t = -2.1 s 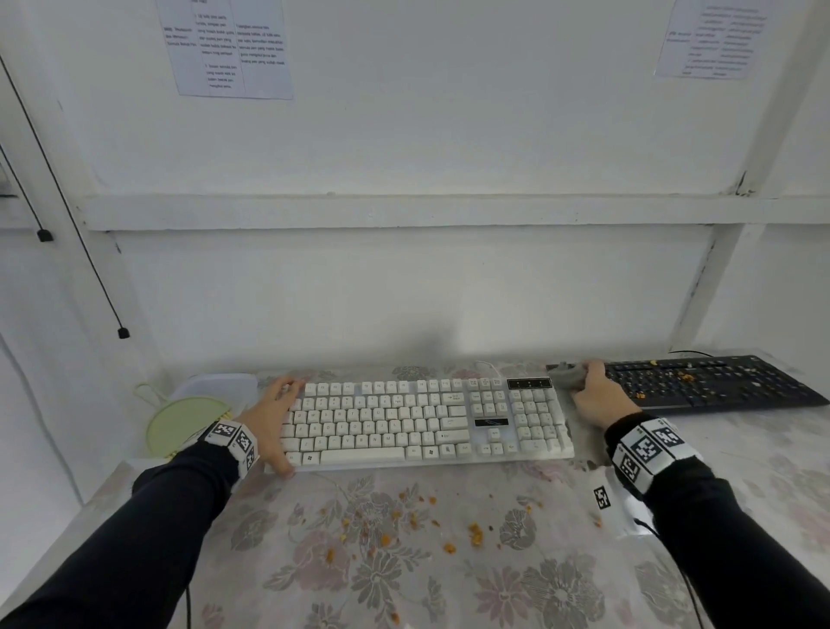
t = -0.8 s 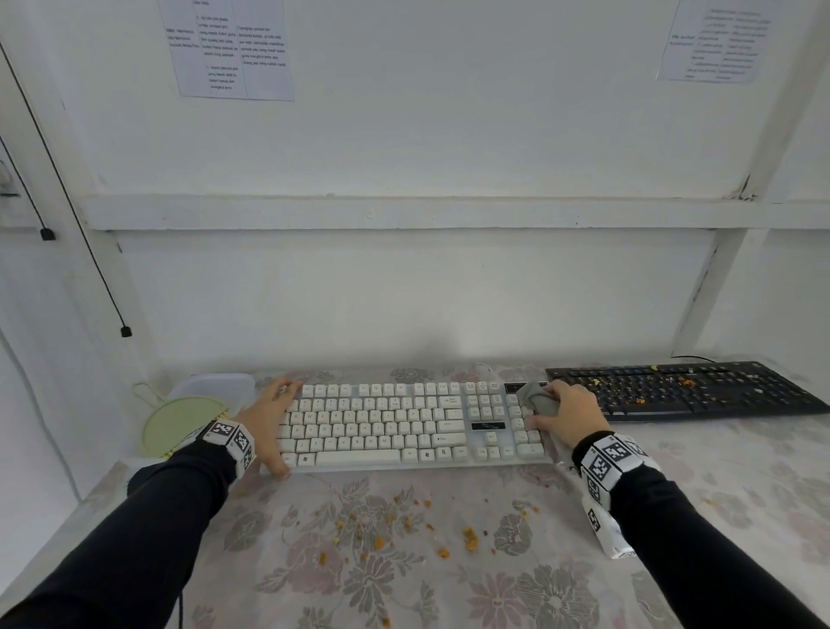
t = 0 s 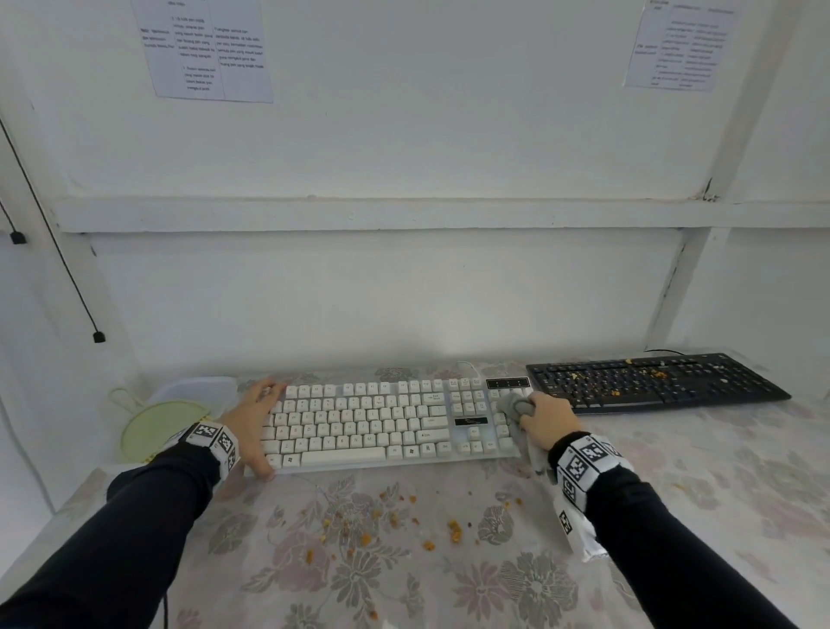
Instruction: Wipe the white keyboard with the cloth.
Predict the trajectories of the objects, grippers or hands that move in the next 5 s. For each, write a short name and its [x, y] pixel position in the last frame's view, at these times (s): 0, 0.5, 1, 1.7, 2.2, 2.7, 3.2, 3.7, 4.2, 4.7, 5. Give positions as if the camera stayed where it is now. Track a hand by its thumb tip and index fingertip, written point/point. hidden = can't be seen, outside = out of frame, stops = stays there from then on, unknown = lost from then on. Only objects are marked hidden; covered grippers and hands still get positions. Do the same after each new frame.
grey cloth: [520, 419] [542, 404] [538, 437] [544, 433] [520, 401] [536, 452] [493, 416] [516, 436] [525, 438] [523, 403] [529, 400]
right hand: [525, 414]/[528, 419] [551, 392]/[554, 379] [531, 431]/[544, 432] [553, 409]/[555, 410] [527, 382]/[523, 381] [543, 418]/[544, 423] [508, 387]/[497, 385] [524, 406]/[520, 409] [534, 410]/[531, 412] [531, 378]/[530, 382] [543, 382]/[541, 386]

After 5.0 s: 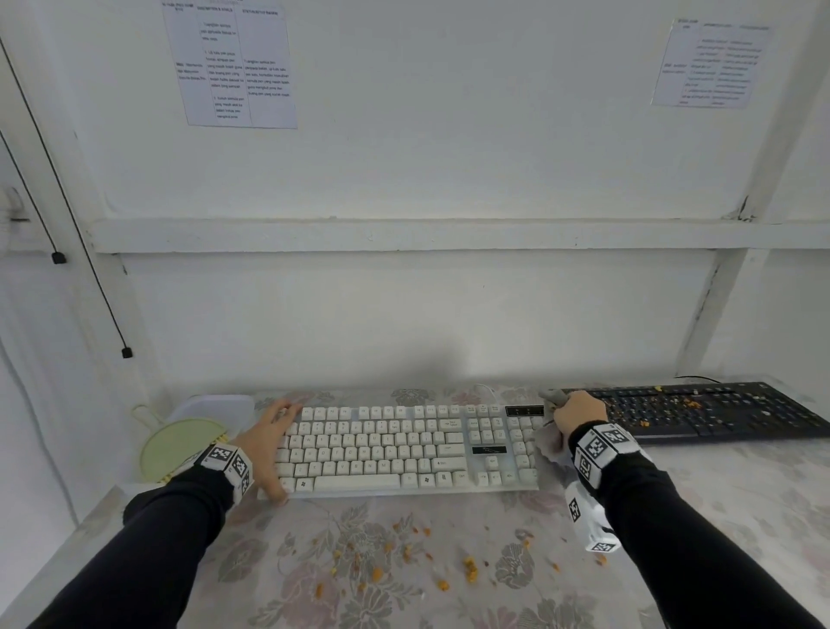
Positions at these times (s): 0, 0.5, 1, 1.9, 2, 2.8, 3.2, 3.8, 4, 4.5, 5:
grey cloth: [551, 429] [584, 494] [546, 449] [506, 477] [512, 480] [413, 482] [360, 500] [324, 511] [342, 490] [295, 492] [311, 511]
left hand: [290, 499]/[300, 392] [291, 497]/[298, 394] [292, 497]/[295, 392] [291, 497]/[296, 394] [289, 500]/[296, 394] [287, 498]/[295, 394] [288, 498]/[294, 393] [286, 496]/[292, 394] [285, 498]/[291, 395] [276, 487]/[292, 390] [281, 498]/[301, 395]
right hand: [566, 410]/[563, 414] [588, 453]/[595, 453] [557, 428]/[553, 424] [509, 447]/[511, 446] [514, 449]/[509, 450] [427, 471]/[411, 478] [373, 487]/[356, 488] [325, 491]/[311, 495] [347, 473]/[336, 479] [312, 472]/[294, 478] [322, 504]/[298, 495]

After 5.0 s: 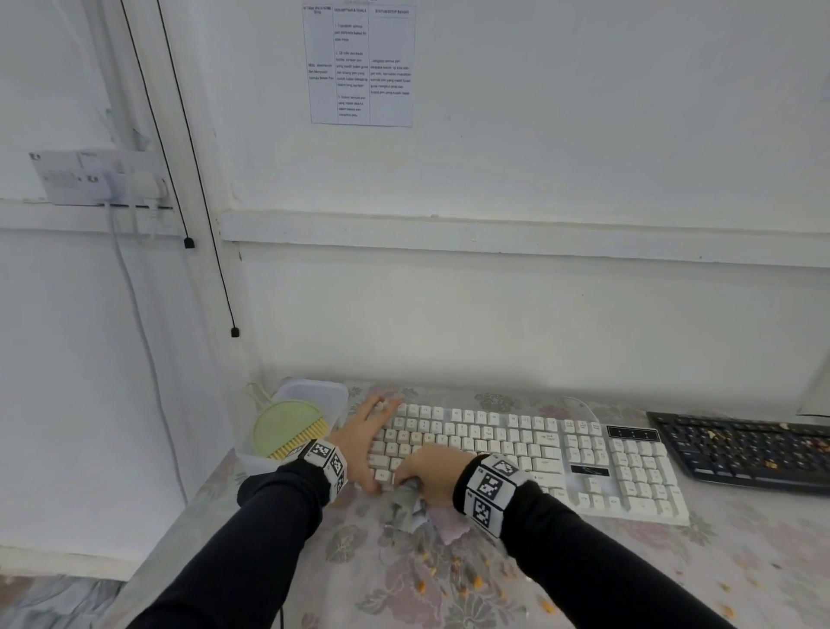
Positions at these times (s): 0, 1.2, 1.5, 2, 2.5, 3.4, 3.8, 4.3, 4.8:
grey cloth: [409, 507] [457, 489] [451, 518] [472, 512] [542, 513] [595, 518] [549, 513] [654, 515] [640, 487]
left hand: [377, 489]/[398, 390] [383, 491]/[385, 388] [382, 489]/[387, 387] [385, 489]/[388, 388] [383, 489]/[388, 387] [380, 488]/[394, 394] [380, 486]/[394, 397] [384, 487]/[381, 400] [384, 486]/[375, 408]
right hand: [421, 502]/[396, 490] [467, 488]/[455, 481] [460, 499]/[454, 492] [488, 497]/[479, 492] [552, 505]/[542, 507] [586, 509]/[584, 514] [561, 507]/[541, 499] [661, 498]/[651, 512] [632, 490]/[638, 492]

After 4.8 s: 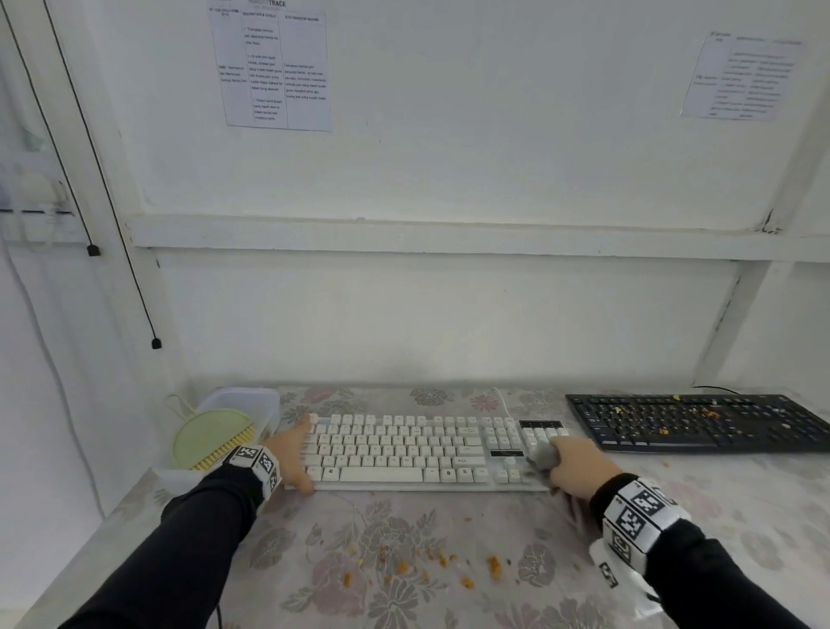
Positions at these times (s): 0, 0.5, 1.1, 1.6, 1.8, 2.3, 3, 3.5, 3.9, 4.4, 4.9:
white keyboard: [438, 453] [441, 450] [441, 449] [438, 450] [440, 450] [436, 438] [429, 420] stops
grey cloth: [549, 460] [500, 495] [494, 496] [574, 479] [575, 490] [560, 467] [543, 446] [527, 431] [415, 417] [263, 421] [232, 434]
clear plastic tub: [223, 436] [223, 436] [223, 436] [223, 436] [223, 436] [223, 436] [223, 436] [223, 436] [223, 436] [223, 436] [209, 452]
left hand: [314, 486]/[306, 411] [311, 485]/[308, 404] [314, 483]/[306, 404] [314, 484]/[304, 407] [315, 483]/[303, 412] [321, 475]/[302, 424] [308, 455]/[308, 398] [309, 448]/[299, 423] [287, 439]/[279, 416] [169, 417]/[170, 408] [165, 431]/[165, 445]
right hand: [543, 464]/[547, 465] [496, 459]/[485, 474] [489, 457]/[493, 466] [562, 444]/[558, 456] [570, 456]/[567, 464] [557, 433]/[559, 447] [540, 412]/[541, 424] [524, 399]/[526, 406] [411, 378]/[414, 390] [262, 370]/[280, 370] [234, 382]/[257, 376]

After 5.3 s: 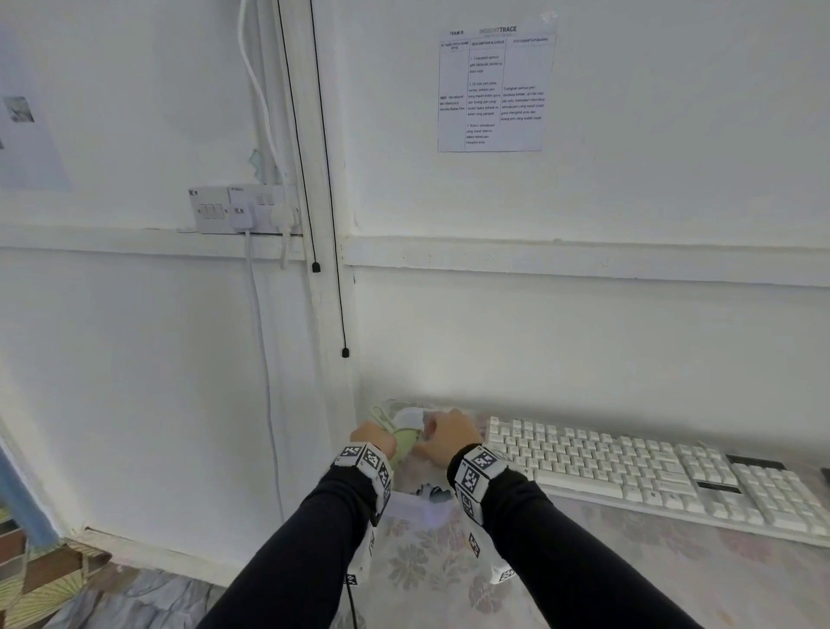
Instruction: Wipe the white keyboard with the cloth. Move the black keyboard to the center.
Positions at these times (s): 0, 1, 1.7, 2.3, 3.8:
grey cloth: [432, 477] [438, 453] stops
black keyboard: [826, 477] [826, 477] [826, 477] [826, 477] outside
left hand: [383, 435]/[388, 450] [386, 431]/[378, 443] [664, 456]/[689, 482] outside outside
right hand: [417, 446]/[427, 437] [478, 442]/[463, 441] outside outside outside

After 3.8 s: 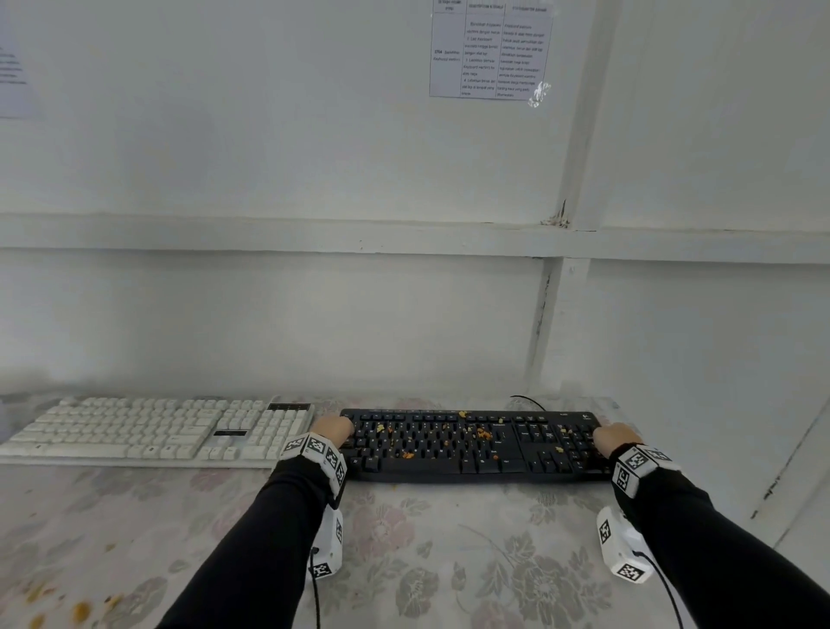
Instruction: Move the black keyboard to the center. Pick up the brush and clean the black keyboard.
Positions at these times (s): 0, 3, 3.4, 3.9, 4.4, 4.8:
black keyboard: [472, 445] [386, 475] stops
left hand: [344, 426]/[341, 426] outside outside outside outside outside
right hand: [605, 436]/[606, 430] [83, 445]/[66, 459] [4, 437]/[13, 445] outside outside outside

